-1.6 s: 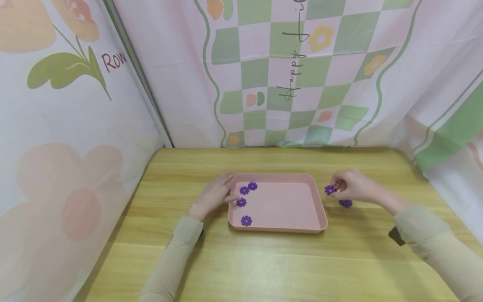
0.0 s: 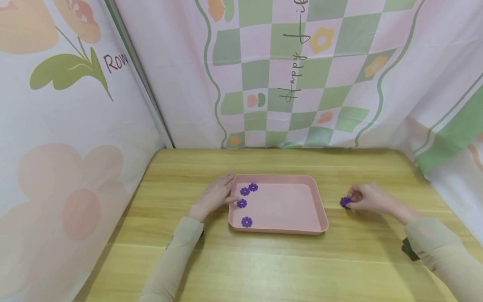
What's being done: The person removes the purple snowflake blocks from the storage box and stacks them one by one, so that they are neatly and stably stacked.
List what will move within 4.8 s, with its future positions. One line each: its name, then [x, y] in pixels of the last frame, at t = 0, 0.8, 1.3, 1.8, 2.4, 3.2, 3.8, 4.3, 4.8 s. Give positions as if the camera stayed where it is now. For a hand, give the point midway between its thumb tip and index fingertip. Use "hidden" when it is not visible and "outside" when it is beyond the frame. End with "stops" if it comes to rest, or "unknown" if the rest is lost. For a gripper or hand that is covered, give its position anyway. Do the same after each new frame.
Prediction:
right hand: [357, 204] [357, 205] [358, 204] [354, 195] [324, 187] [290, 186] [273, 185] [266, 187] [264, 189]

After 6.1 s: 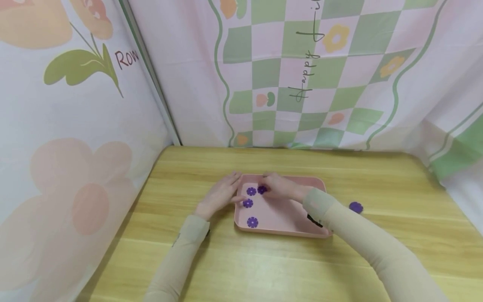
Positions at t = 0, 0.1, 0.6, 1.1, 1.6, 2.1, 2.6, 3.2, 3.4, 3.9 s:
purple snowflake block: [262, 190] [262, 190] [264, 191] [264, 192] [272, 191] [287, 188] [299, 187] [320, 187] [328, 187] [346, 193]
right hand: [272, 192] [272, 192] [273, 192] [273, 194] [281, 193] [295, 192] [308, 190] [329, 190] [337, 190] [356, 197]

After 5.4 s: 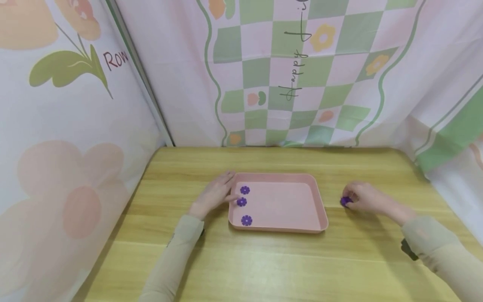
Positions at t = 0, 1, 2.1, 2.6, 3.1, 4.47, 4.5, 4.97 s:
right hand: [354, 202] [354, 199] [307, 183] [288, 183] [272, 184] [255, 189] stops

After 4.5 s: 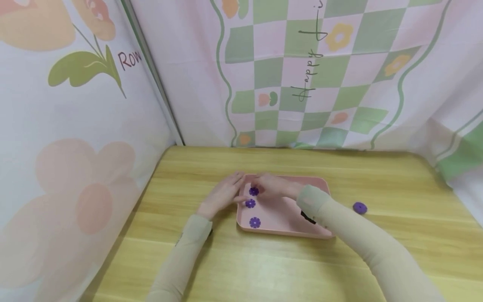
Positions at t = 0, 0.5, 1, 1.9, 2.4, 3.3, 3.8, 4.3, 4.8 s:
purple snowflake block: [254, 191] [254, 191] [254, 192] [254, 192] [254, 192] [259, 192] [272, 192] [287, 193] [305, 189]
right hand: [265, 191] [264, 191] [263, 191] [263, 191] [263, 190] [271, 194] [283, 195] [297, 196] [316, 193]

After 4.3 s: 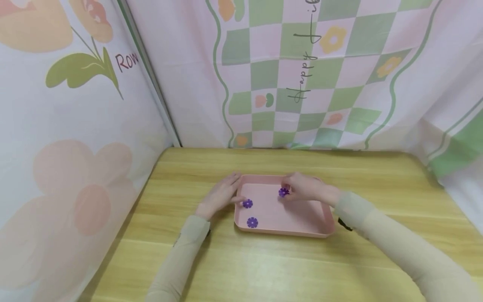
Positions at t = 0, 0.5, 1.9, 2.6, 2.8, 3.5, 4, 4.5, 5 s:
purple snowflake block: [284, 192] [301, 188] [339, 191] [351, 197] [353, 198] [355, 202] stops
right hand: [293, 196] [312, 192] [350, 195] [361, 202] [362, 203] [365, 205] [366, 206] [366, 206] [364, 201]

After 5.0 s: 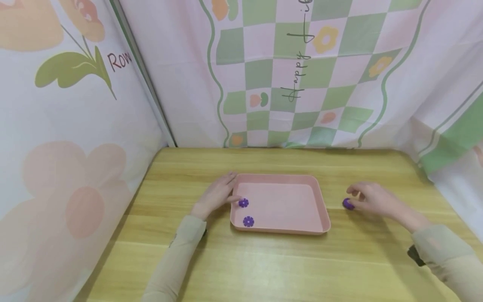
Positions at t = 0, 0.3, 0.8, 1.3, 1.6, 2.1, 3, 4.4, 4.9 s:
right hand: [357, 198] [350, 194] [335, 188] [318, 187] [307, 187] [288, 190] [269, 194] [253, 202] [253, 201]

